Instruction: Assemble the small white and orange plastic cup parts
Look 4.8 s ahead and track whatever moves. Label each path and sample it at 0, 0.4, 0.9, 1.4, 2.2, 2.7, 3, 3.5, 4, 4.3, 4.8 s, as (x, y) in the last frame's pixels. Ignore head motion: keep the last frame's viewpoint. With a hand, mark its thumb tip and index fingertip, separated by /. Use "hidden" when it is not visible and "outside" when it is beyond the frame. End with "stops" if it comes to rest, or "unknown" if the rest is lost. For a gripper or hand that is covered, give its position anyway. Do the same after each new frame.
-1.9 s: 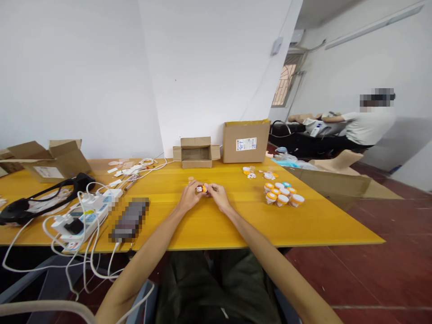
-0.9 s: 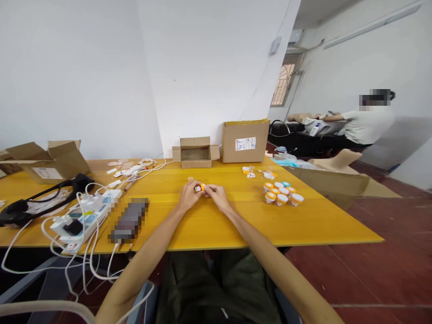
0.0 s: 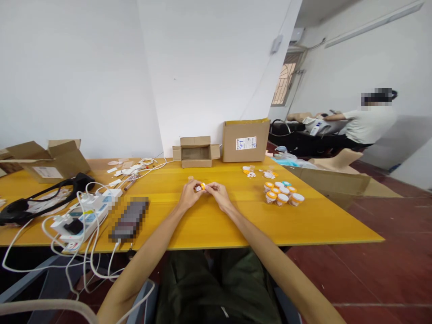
small clear plastic cup: (190, 178) (190, 178) (190, 178) (190, 178) (190, 179) (190, 182) (196, 183) (202, 185) (201, 186) (202, 186) (202, 183)
left hand: (205, 191)/(203, 186) (203, 191)/(204, 187) (207, 193)/(203, 181) (204, 191)/(204, 186) (199, 191)/(194, 174) (193, 186)/(193, 181) (199, 183)/(192, 182) (203, 188)/(199, 183) (204, 189)/(201, 184) stops

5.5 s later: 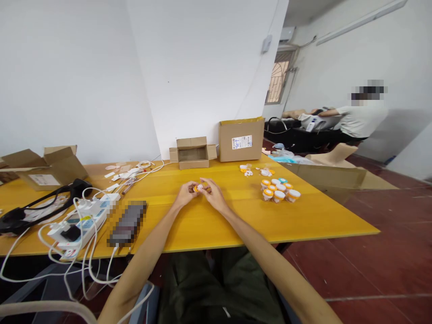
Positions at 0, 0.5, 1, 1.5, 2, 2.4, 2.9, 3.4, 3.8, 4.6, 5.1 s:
left hand: (202, 193)/(200, 187) (200, 188)/(198, 184) (199, 184)/(200, 187) (200, 186)/(201, 185) (199, 184)/(201, 183) (199, 184)/(202, 186) (199, 183)/(201, 188) (200, 184)/(201, 188) (199, 183)/(200, 190) stops
right hand: (199, 189)/(197, 182) (200, 189)/(200, 185) (199, 190)/(200, 186) (201, 185)/(200, 191) (199, 187)/(199, 191) (196, 191)/(199, 188) (198, 188)/(198, 193) (195, 192)/(199, 190) (196, 190)/(198, 194) (198, 193)/(197, 186) (196, 189)/(198, 194)

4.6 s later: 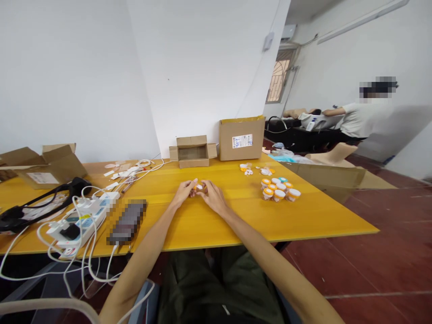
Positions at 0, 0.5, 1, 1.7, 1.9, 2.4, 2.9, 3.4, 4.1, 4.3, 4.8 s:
orange ring base with small white figure: (198, 189) hidden hidden hidden hidden hidden hidden hidden (199, 190) (200, 192) (242, 204)
small clear plastic cup: (200, 187) (198, 187) (198, 187) (199, 187) (199, 188) (200, 188) (199, 187) (199, 188) (200, 189) (200, 190) (242, 208)
right hand: (198, 192)/(197, 185) (196, 188)/(198, 193) (196, 189)/(198, 192) (196, 188)/(199, 191) (196, 189)/(199, 192) (196, 189)/(199, 191) (196, 188)/(199, 193) (196, 188)/(200, 194) (196, 193)/(197, 188) (197, 197)/(193, 187) (237, 208)/(235, 201)

